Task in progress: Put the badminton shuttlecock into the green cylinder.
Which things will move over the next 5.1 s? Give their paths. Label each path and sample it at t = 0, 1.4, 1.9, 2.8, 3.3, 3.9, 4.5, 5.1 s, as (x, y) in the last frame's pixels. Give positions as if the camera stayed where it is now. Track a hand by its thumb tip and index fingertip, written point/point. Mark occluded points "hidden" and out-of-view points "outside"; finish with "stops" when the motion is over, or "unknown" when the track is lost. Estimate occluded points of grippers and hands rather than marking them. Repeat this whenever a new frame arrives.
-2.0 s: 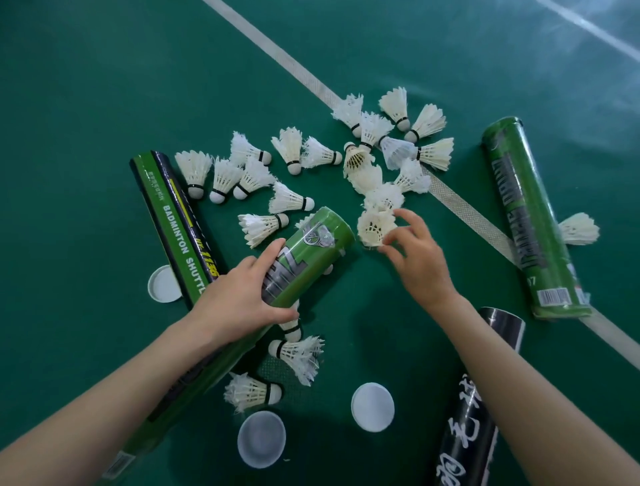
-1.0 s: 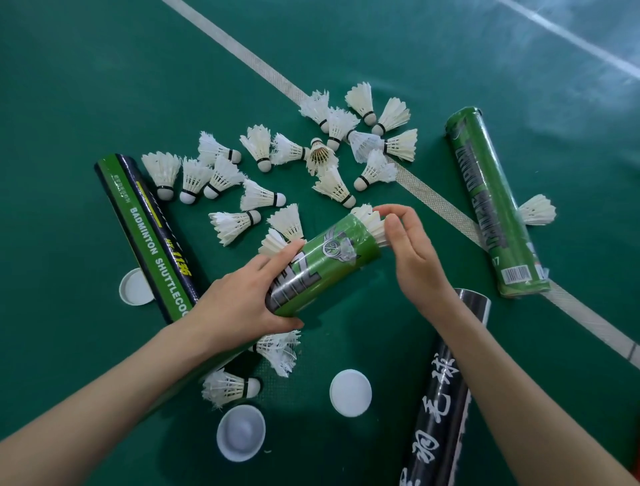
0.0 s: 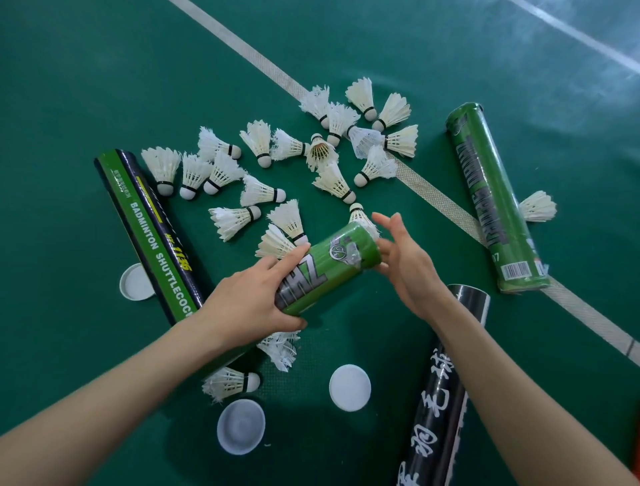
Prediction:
green shuttlecock tube: (238, 323) (244, 323) (236, 318) (234, 319) (232, 308) (186, 335) (164, 436) outside
white plastic lid: (350, 388) (350, 388) (350, 388) (350, 388) (350, 388) (350, 388) (353, 385) (382, 367)
white feather shuttlecock: (362, 218) (379, 231) (381, 231) hidden hidden (375, 262) stops
left hand: (311, 321)/(311, 236) (311, 324)/(312, 234) (309, 323)/(313, 233) (309, 324)/(316, 240) (308, 313)/(319, 231) (281, 312)/(270, 233) (270, 401)/(271, 316) (286, 476)/(284, 378)
right hand: (388, 217)/(366, 216) (387, 218)/(372, 205) (417, 202)/(369, 196) (378, 255)/(365, 247) (377, 258)/(377, 243) (393, 266)/(402, 249) (341, 390)/(357, 353) (391, 354)/(387, 358)

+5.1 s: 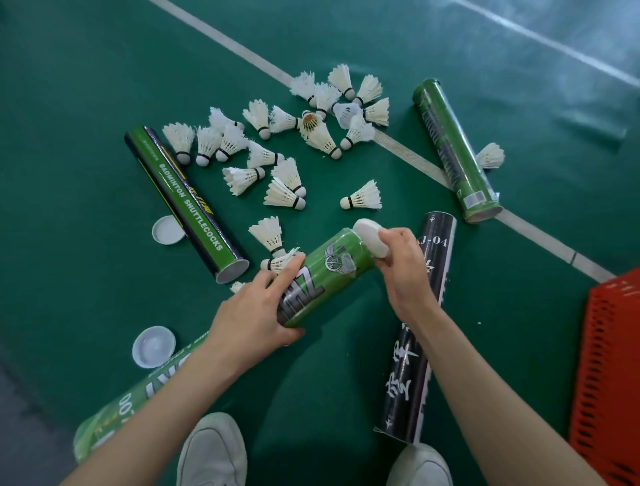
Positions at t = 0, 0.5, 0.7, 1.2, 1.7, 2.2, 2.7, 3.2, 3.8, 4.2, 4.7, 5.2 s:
green shuttlecock tube: (230, 339) (247, 344) (256, 348) (284, 308) (309, 265) (261, 298) (148, 372) (138, 399) (180, 363) (210, 351) (219, 339) (224, 337)
white plastic lid: (371, 238) (397, 248) (404, 248) hidden hidden hidden hidden hidden hidden hidden hidden hidden
translucent white plastic lid: (264, 329) (264, 329) (264, 329) (264, 329) (264, 329) (264, 329) (264, 329) (268, 329) (323, 288) (342, 291) (357, 284) (359, 286)
left hand: (306, 324)/(301, 246) (327, 325)/(330, 247) (339, 330)/(340, 250) (357, 298)/(352, 219) (292, 203)/(248, 222) (292, 324)/(291, 260) (213, 358)/(180, 312) (188, 388)/(161, 344) (215, 377)/(198, 327) (240, 374)/(224, 320) (253, 354)/(234, 296) (249, 357)/(237, 298)
right hand: (377, 232)/(374, 236) (382, 252)/(377, 226) (397, 249)/(385, 230) (423, 235)/(431, 219) (331, 324)/(337, 287) (329, 306)/(306, 254) (268, 309)/(262, 268) (272, 359)/(265, 328) (320, 280)/(322, 289) (322, 280)/(312, 263) (329, 271)/(328, 269) (333, 282)/(333, 277)

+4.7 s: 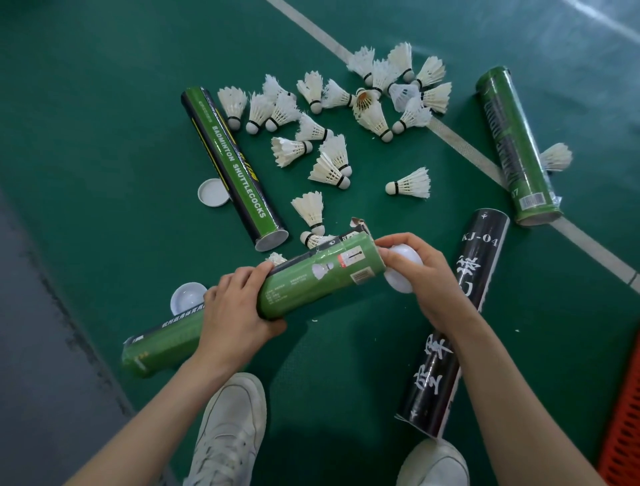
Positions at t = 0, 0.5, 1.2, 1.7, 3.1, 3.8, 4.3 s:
green shuttlecock tube: (254, 303) (260, 302) (247, 299) (245, 292) (262, 284) (358, 224) (427, 224)
translucent white plastic lid: (402, 268) (403, 270) (413, 263) (436, 255) hidden hidden (405, 329)
white feather shuttlecock: hidden hidden (375, 257) (387, 238) (435, 254) stops
left hand: (285, 322)/(272, 263) (280, 324)/(275, 266) (271, 319)/(264, 263) (268, 311)/(259, 255) (293, 306)/(288, 251) (364, 241)/(410, 212) (440, 261)/(414, 239)
right hand: (375, 250)/(373, 249) (376, 263)/(377, 258) (385, 249)/(389, 244) (414, 238)/(412, 230) (367, 232)/(383, 193) (421, 300)/(421, 270) (468, 270)/(450, 274)

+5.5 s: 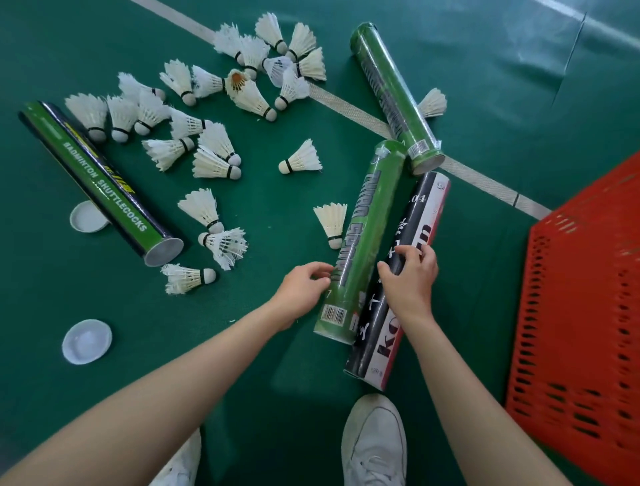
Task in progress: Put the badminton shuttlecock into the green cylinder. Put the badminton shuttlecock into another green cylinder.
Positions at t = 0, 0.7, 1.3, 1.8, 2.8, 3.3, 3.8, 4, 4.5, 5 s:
green and black shuttlecock tube: (101, 182) (99, 185) (196, 161) (196, 253) outside outside (31, 389) (39, 381) (45, 355) (60, 326)
frayed white shuttlecock: (187, 279) (187, 279) (187, 279) (187, 279) (187, 279) (189, 268) (212, 268) (208, 313) stops
white feather shuttlecock: (202, 209) (202, 209) (202, 209) (202, 209) (202, 209) (202, 209) (202, 209) (202, 209) (198, 211) (223, 203)
left hand: (330, 277)/(337, 263) (158, 221)/(125, 235) (181, 287)/(159, 249) (200, 277)/(180, 213) (105, 344)/(70, 291) (99, 344)/(66, 293) (132, 332)/(109, 281) (135, 329)/(114, 275) (132, 306)/(108, 254) (143, 290)/(125, 236)
right hand: (382, 261)/(394, 249) (213, 260)/(205, 233) (182, 183)/(202, 182) (220, 214)/(227, 214) (186, 298)/(178, 255) (196, 285)/(196, 272) (202, 246)/(214, 255) (199, 220)/(212, 242) (203, 213)/(183, 188) (225, 192)/(224, 185)

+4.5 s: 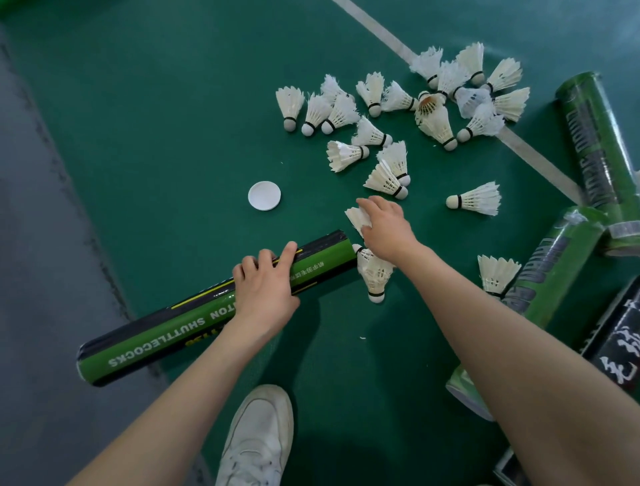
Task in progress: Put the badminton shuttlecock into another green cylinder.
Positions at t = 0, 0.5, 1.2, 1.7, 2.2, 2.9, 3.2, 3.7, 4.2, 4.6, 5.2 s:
green and black shuttlecock tube: (217, 308) (240, 289) (293, 304) (277, 293) (275, 271) (274, 264) (262, 263) (262, 264) (245, 258) (232, 261) (235, 262)
white feather shuttlecock: (476, 199) (476, 199) (476, 199) (476, 199) (476, 199) (461, 201) (441, 215) (399, 226) hidden hidden hidden
white feather shuttlecock: (497, 276) (497, 276) (486, 271) (427, 253) hidden hidden hidden hidden hidden hidden hidden
white feather shuttlecock: (360, 219) (412, 227) hidden hidden hidden hidden hidden hidden hidden hidden hidden
white feather shuttlecock: (385, 180) (385, 180) (385, 180) (385, 180) (385, 180) (385, 180) (385, 180) (385, 180) (385, 180) (377, 178) (386, 204)
left hand: (292, 292)/(289, 239) (310, 283)/(315, 229) (373, 314)/(374, 259) (333, 304)/(343, 251) (340, 266)/(345, 214) (342, 260)/(347, 210) (332, 256)/(333, 207) (318, 270)/(327, 220) (306, 249)/(309, 201) (295, 243)/(293, 195) (294, 249)/(300, 204)
right hand: (372, 226)/(359, 196) (430, 221)/(433, 214) (501, 276)/(494, 253) (447, 250)/(443, 233) (446, 207)/(441, 198) (464, 211)/(461, 208) (452, 210)/(455, 207) (420, 228)/(417, 213) (378, 190)/(374, 179) (397, 198)/(369, 163) (413, 226)/(386, 203)

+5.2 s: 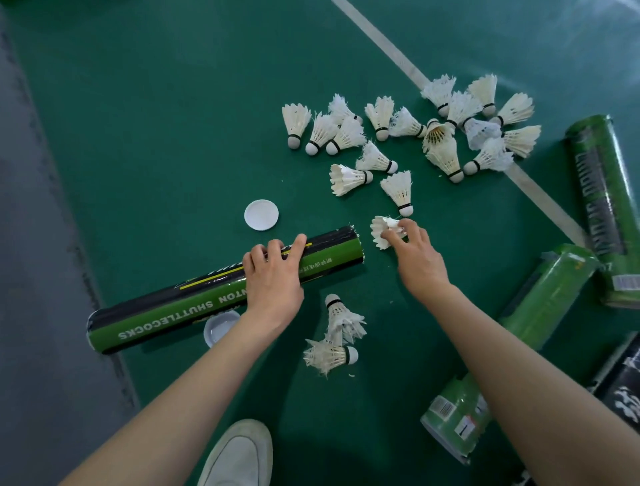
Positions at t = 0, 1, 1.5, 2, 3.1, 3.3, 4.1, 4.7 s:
green and black shuttlecock tube: (225, 289) (246, 281) (241, 268) (227, 270) (243, 302) (243, 308) (190, 343) (222, 334)
ragged white shuttlecock: (343, 319) (343, 319) (343, 319) (343, 319) (343, 319) (343, 319) (342, 318) (387, 289)
white feather shuttlecock: (387, 231) (375, 215) hidden hidden hidden hidden hidden hidden
white feather shuttlecock: (399, 191) (399, 191) (396, 189) (380, 199) (404, 248) (391, 259) hidden hidden
left hand: (289, 278)/(298, 231) (305, 275)/(304, 225) (303, 256)/(308, 207) (289, 259)/(297, 212) (306, 294)/(313, 242) (307, 306)/(317, 252) (268, 328)/(274, 277) (283, 340)/(295, 286)
right hand: (414, 262)/(388, 234) (392, 212)/(377, 195) (393, 207)/(401, 173) (390, 218)/(396, 202) (419, 245)/(407, 249) (402, 266)/(402, 239) (345, 331)/(347, 303) (383, 311)/(386, 299)

